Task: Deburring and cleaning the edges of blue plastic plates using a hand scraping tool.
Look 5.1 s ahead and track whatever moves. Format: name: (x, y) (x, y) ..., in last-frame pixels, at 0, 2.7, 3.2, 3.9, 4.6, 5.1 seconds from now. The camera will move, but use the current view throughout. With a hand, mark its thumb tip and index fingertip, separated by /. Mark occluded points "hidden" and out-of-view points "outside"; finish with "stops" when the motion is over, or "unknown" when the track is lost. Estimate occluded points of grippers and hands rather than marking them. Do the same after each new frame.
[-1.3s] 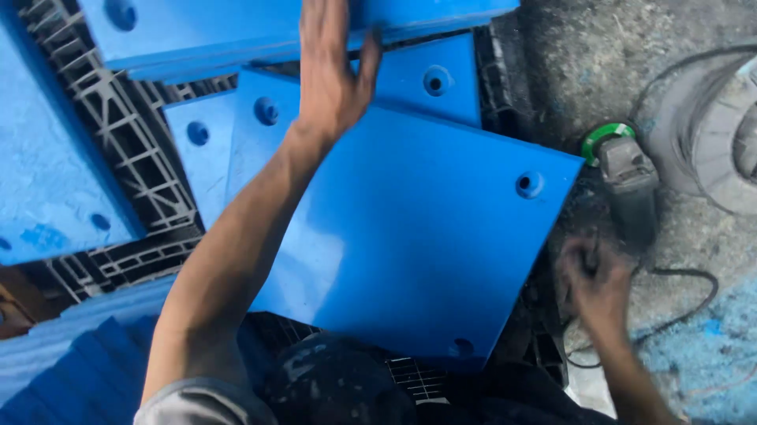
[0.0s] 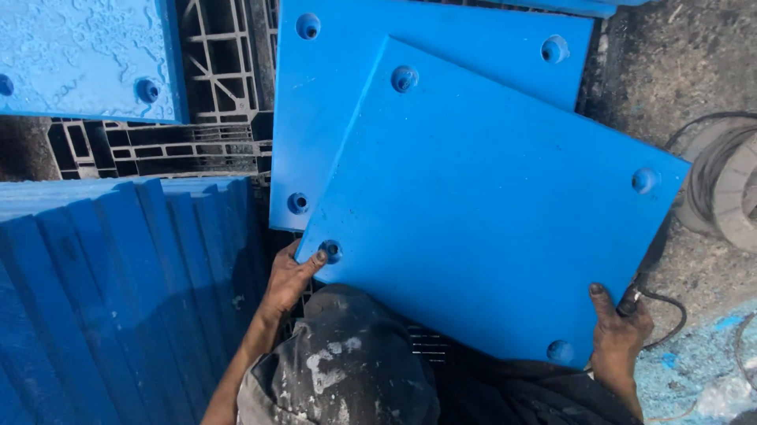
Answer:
blue plastic plate with four holes: (491, 203) outside hidden hidden hidden hidden
hand deburring scraper: (629, 301) hidden hidden (643, 167) (592, 189) hidden
left hand: (325, 257)/(322, 247) (324, 2)/outside unknown

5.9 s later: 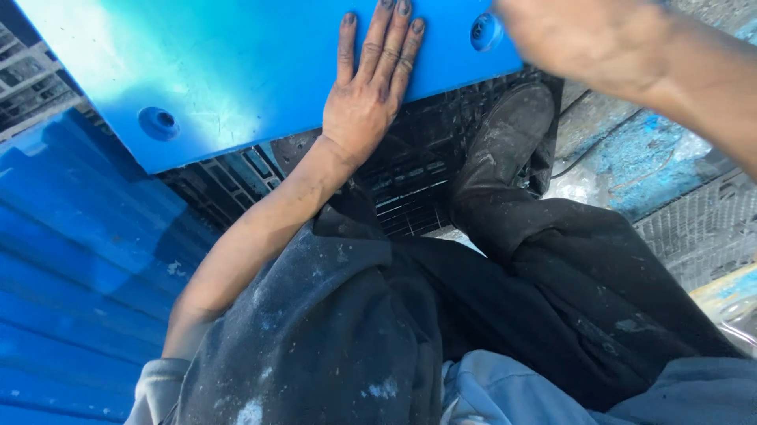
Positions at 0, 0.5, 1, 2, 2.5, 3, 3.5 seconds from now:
blue plastic plate with four holes: (260, 53) (282, 12) outside outside outside outside outside
left hand: (388, 70)/(414, 22) (388, 155)/(409, 124) (455, 110)/(478, 44) (464, 127)/(492, 82) (461, 128)/(482, 86) (470, 122)/(493, 75) (474, 119)/(500, 73)
right hand: (534, 50)/(537, 52) outside outside outside unknown

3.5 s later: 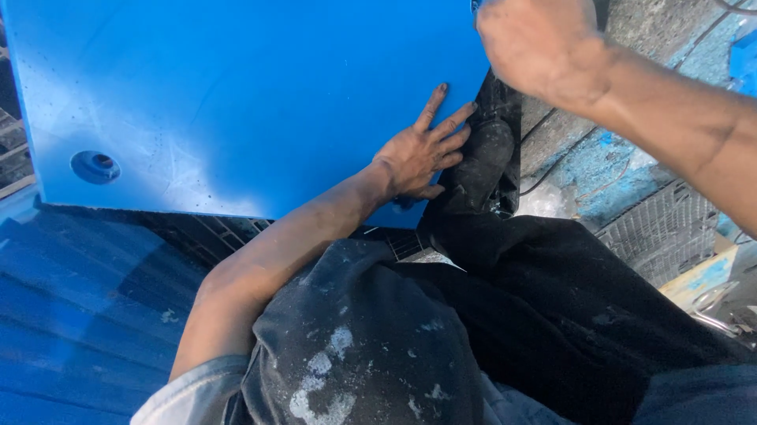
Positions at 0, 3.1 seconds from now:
blue plastic plate with four holes: (242, 73) (260, 69)
left hand: (441, 196)/(459, 157) (154, 17)/(108, 2)
right hand: (506, 45)/(512, 36) outside

